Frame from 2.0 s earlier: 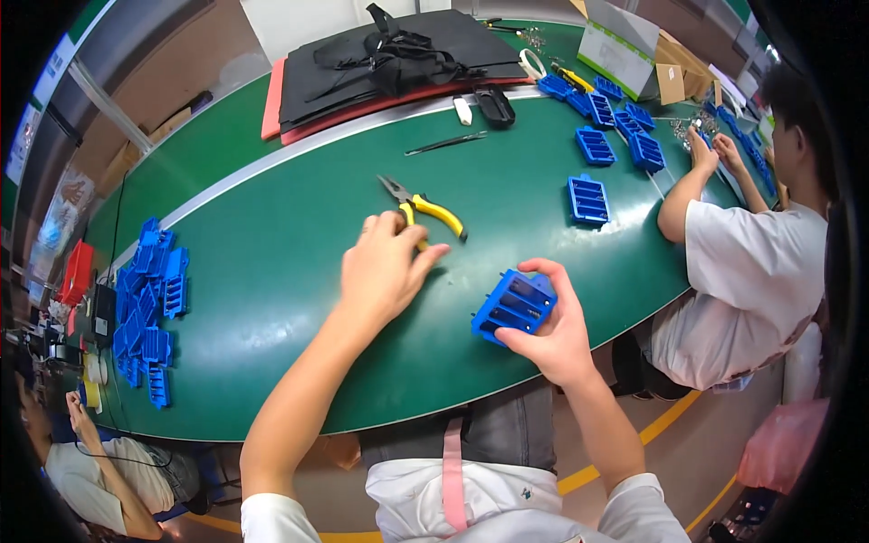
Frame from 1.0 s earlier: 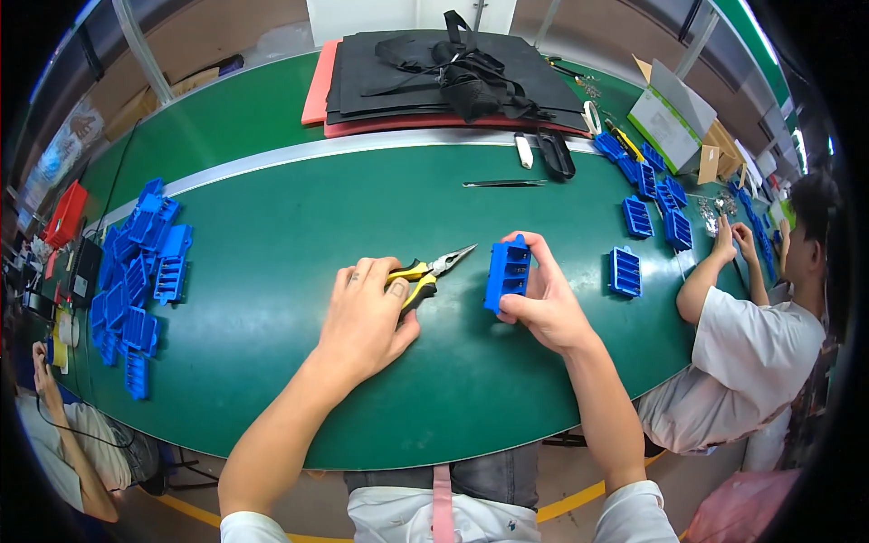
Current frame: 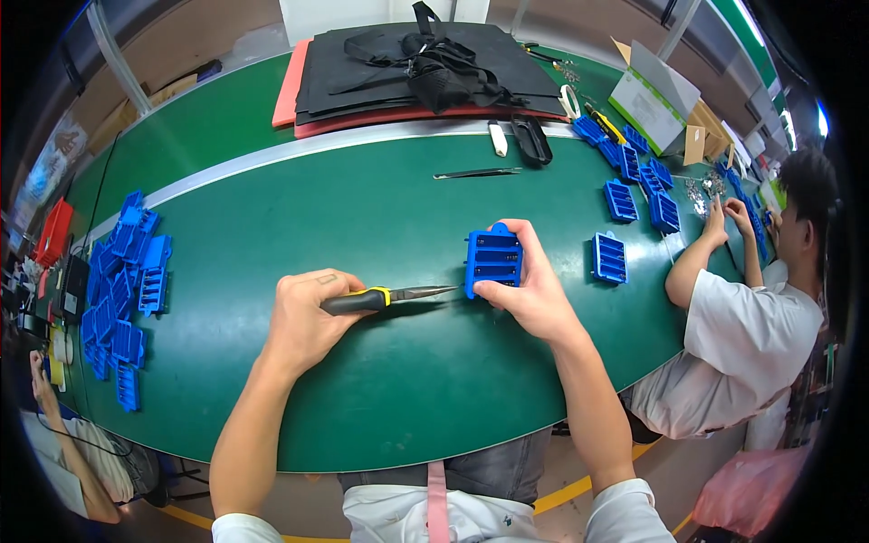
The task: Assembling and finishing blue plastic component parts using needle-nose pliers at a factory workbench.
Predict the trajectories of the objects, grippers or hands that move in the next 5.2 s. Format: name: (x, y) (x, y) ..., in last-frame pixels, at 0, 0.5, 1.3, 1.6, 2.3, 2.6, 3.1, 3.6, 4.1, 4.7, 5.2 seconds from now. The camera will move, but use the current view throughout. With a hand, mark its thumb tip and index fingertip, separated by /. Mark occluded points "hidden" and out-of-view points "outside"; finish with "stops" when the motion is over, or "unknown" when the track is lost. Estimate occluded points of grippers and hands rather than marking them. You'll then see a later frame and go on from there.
yellow and black needle-nose pliers: (386, 296) (391, 297) (397, 303) (397, 302) (412, 312) (415, 314) (357, 281) (361, 297) stops
blue plastic battery holder: (493, 263) (491, 267) (492, 267) (495, 266) (504, 273) (508, 275) (511, 260) (459, 497) (441, 487) stops
left hand: (368, 307)/(347, 304) (370, 305)/(354, 299) (371, 316)/(374, 295) (374, 318)/(380, 292) (397, 331)/(404, 305) (403, 331)/(411, 304) (341, 305)/(339, 266) (439, 499)/(430, 485) (430, 484)/(418, 473) (413, 478)/(411, 465) (423, 481)/(411, 464)
right hand: (475, 288)/(492, 237) (472, 292)/(489, 237) (474, 294)/(490, 238) (479, 292)/(493, 237) (518, 302)/(493, 233) (522, 308)/(494, 233) (501, 289)/(517, 225) (451, 504)/(472, 477) (431, 505)/(434, 476) (422, 498)/(431, 468) (424, 503)/(431, 474)

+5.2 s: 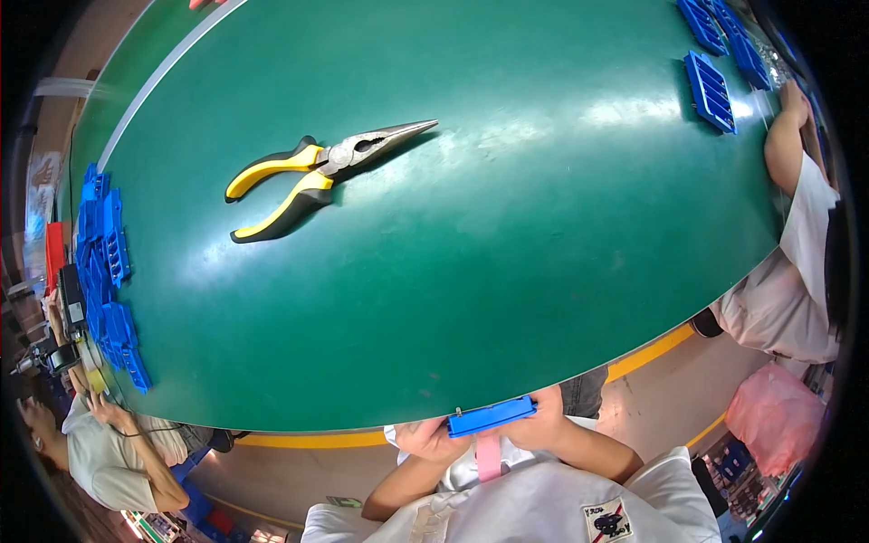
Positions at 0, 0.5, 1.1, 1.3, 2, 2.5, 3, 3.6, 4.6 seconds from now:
blue plastic battery holder: (490, 415) (491, 416) (492, 414) (493, 420) (488, 432) (483, 420) (486, 421) (490, 437) (489, 423)
left hand: (469, 411)/(454, 384) (483, 417)/(456, 386) (478, 419)/(458, 382) (469, 410)/(455, 379) (451, 417)/(447, 375) (451, 421)/(437, 372) (444, 414)/(441, 371) (467, 436)/(462, 378) (453, 434)/(464, 397)
right hand: (471, 439)/(480, 400) (462, 455)/(480, 390) (459, 435)/(480, 381) (459, 436)/(478, 381) (449, 416)/(466, 383) (450, 424)/(463, 379) (460, 423)/(463, 384) (494, 417)/(478, 397) (488, 419)/(478, 400)

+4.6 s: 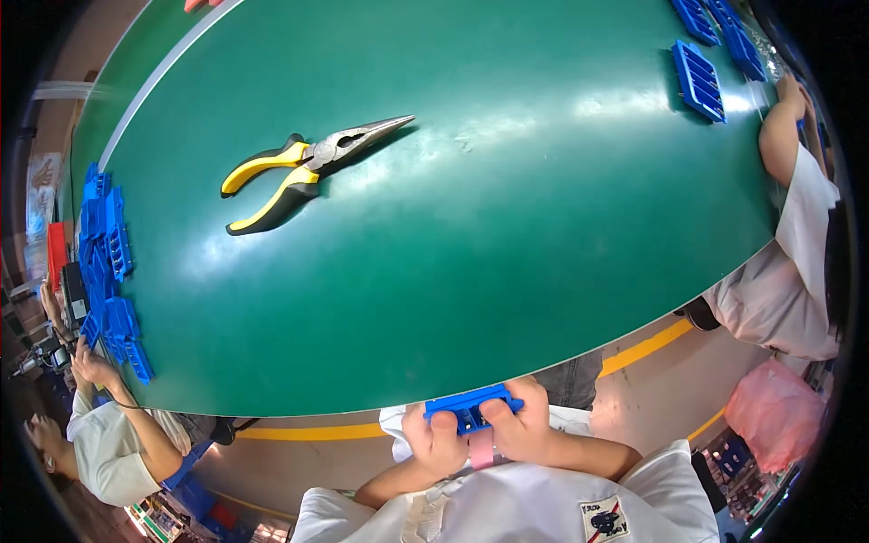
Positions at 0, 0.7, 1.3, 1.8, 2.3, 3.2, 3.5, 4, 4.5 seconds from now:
yellow and black needle-nose pliers: (308, 160) (308, 160) (308, 160) (354, 102) (337, 146) (356, 93) (316, 188) (331, 186) (318, 195)
blue plastic battery holder: (472, 407) (467, 412) (170, 328) (87, 277) stops
blue plastic battery holder: (698, 81) (698, 81) (698, 81) (698, 81) (698, 81) (188, 138) (189, 159) (205, 157) (200, 158)
left hand: (443, 420)/(456, 385) (439, 424)/(470, 414) (150, 306)/(154, 300) (96, 260)/(84, 260) (687, 134)/(701, 70) (221, 129)/(206, 108) (230, 140)/(208, 120) (250, 140)/(225, 117) (245, 138)/(222, 114)
right hand: (477, 406)/(469, 388) (492, 418)/(481, 409) (329, 295)/(326, 234) (401, 190)/(352, 157) (344, 148)/(349, 95) (358, 135)/(382, 144) (358, 216)/(366, 227) (373, 215)/(393, 235) (354, 221)/(391, 241)

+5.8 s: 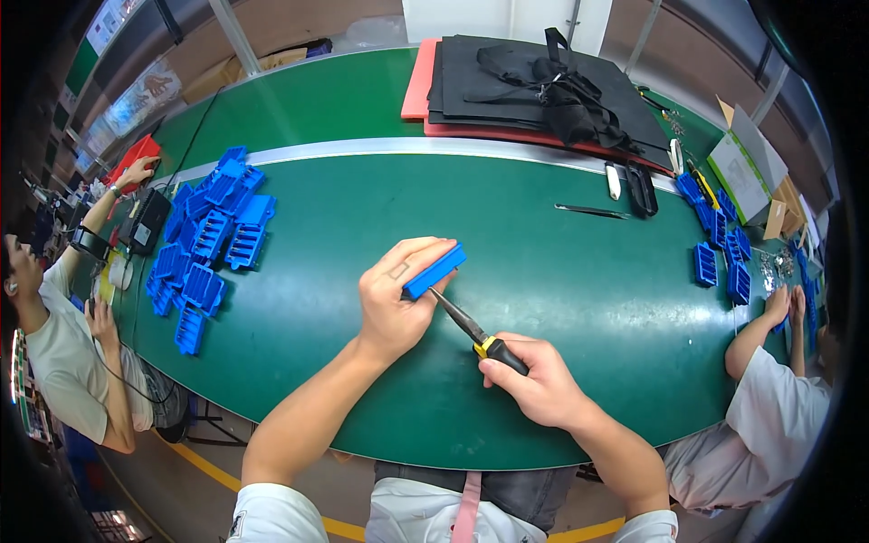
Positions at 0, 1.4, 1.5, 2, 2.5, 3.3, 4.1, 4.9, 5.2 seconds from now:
yellow and black needle-nose pliers: (486, 345) (491, 325) (490, 327) (493, 326) (484, 336) (484, 337) (477, 347) (490, 333) (492, 332)
blue plastic battery holder: (433, 273) (397, 252) (399, 248) (415, 261) (429, 270) (427, 268) (430, 272) (412, 261) (419, 264)
left hand: (450, 274)/(453, 246) (399, 259)/(411, 232) (406, 257)/(411, 230) (428, 268)/(437, 239) (440, 274)/(451, 244) (443, 273)/(448, 244) (446, 270)/(446, 240) (419, 262)/(442, 242) (422, 271)/(450, 253)
right hand: (485, 366)/(492, 378) (489, 344)/(481, 352) (488, 346)/(478, 353) (493, 347)/(484, 354) (483, 356)/(481, 357) (481, 357)/(487, 370) (475, 369)/(481, 378) (487, 354)/(478, 357) (489, 352)/(480, 357)

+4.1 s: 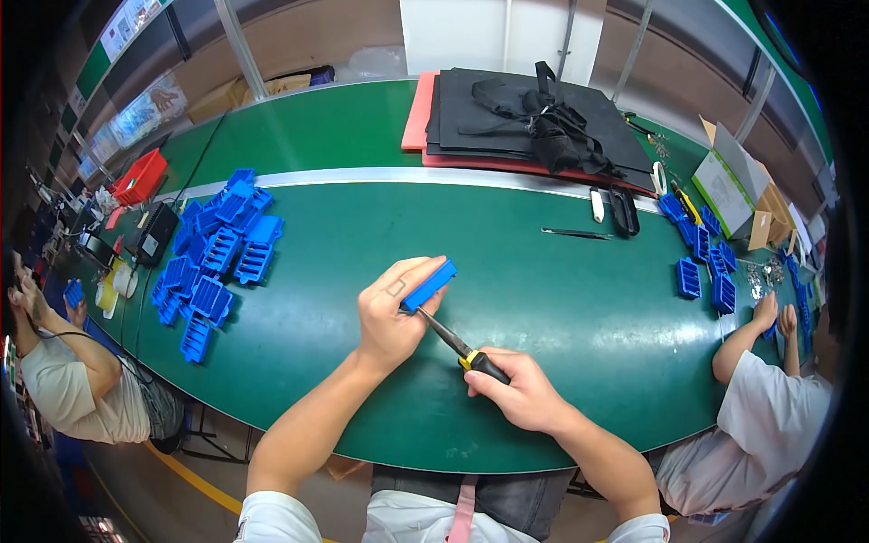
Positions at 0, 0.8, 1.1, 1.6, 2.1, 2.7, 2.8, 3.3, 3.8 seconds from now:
yellow and black needle-nose pliers: (470, 358) (482, 346) (484, 344) (485, 345) (530, 303) (547, 303) stops
blue plastic battery holder: (428, 286) (414, 277) (420, 279) (420, 285) (415, 277) (500, 460) (502, 476) (467, 503) (477, 496)
left hand: (442, 288)/(442, 260) (418, 280)/(438, 262) (421, 288)/(445, 271) (424, 291)/(443, 270) (427, 281)/(434, 260) (489, 477)/(510, 424) (471, 497)/(464, 438) (449, 506)/(446, 489) (461, 507)/(454, 470)
right hand: (469, 378)/(474, 387) (480, 364)/(471, 369) (481, 362)/(473, 367) (480, 362)/(484, 377) (523, 327)/(531, 329) (493, 449)/(478, 431) (500, 479)/(505, 452) (472, 518)/(482, 486) (473, 512)/(488, 479)

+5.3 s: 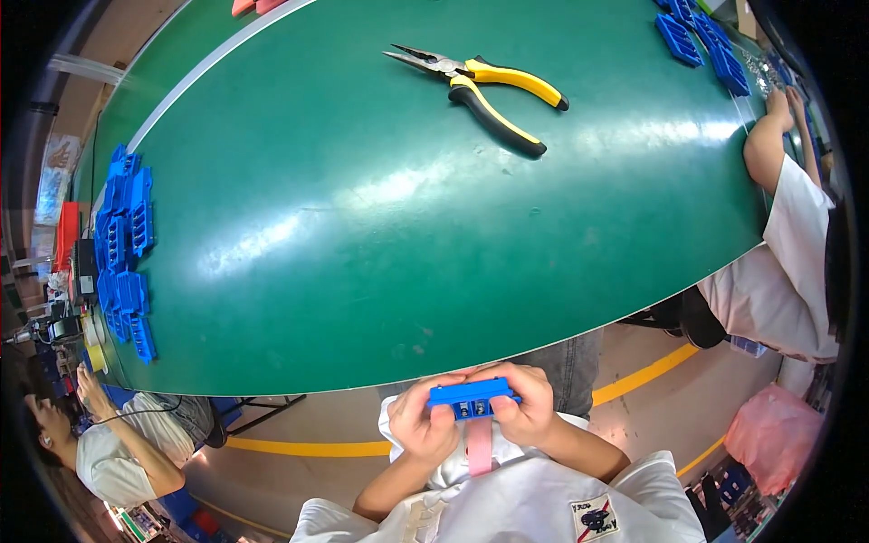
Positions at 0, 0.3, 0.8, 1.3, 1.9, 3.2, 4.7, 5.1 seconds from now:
blue plastic battery holder: (470, 396) (472, 389) (473, 386) (472, 385) (474, 384) (473, 383) (477, 393) (445, 405)
left hand: (448, 402)/(453, 379) (446, 396)/(447, 371) (444, 397)/(443, 371) (446, 401)/(438, 362) (444, 398)/(442, 362) (444, 396)/(454, 361) (474, 404)/(463, 368) (417, 405)/(405, 389)
right hand: (493, 402)/(474, 382) (489, 402)/(474, 374) (484, 393)/(477, 368) (479, 390)/(475, 362) (478, 388)/(476, 363) (476, 384)/(473, 363) (473, 412)/(473, 379) (509, 408)/(503, 365)

